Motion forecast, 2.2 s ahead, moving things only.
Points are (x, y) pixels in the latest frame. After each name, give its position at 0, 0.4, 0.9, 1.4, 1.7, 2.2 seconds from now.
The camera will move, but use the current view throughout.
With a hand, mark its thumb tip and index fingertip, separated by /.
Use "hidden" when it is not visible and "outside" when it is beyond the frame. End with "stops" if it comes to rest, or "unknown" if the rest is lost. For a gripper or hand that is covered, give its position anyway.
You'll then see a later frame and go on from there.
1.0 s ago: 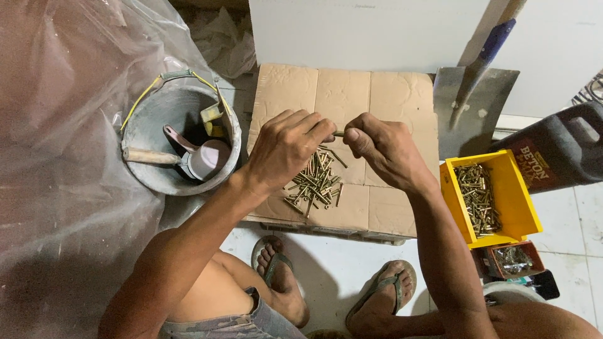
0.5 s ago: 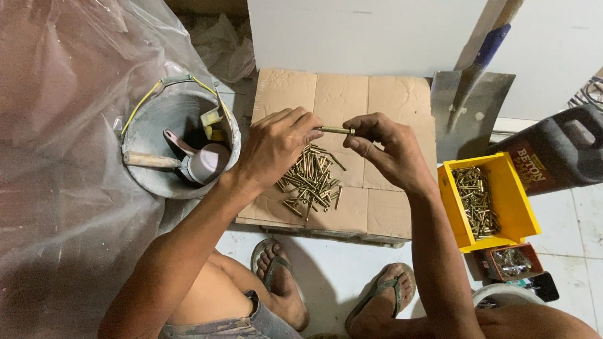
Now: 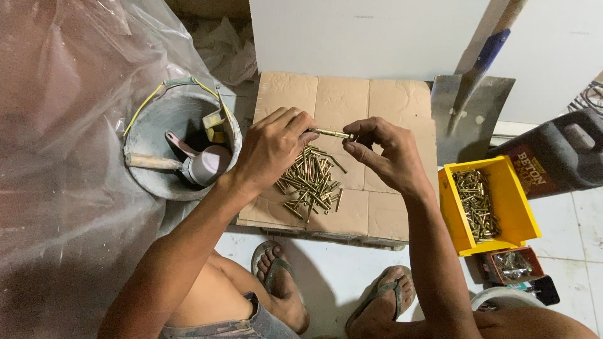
left hand: (316, 136)/(314, 130) (318, 141)/(315, 138) (315, 140)/(311, 132) (314, 136)/(306, 133) (315, 135)/(306, 135) (312, 129)/(299, 139)

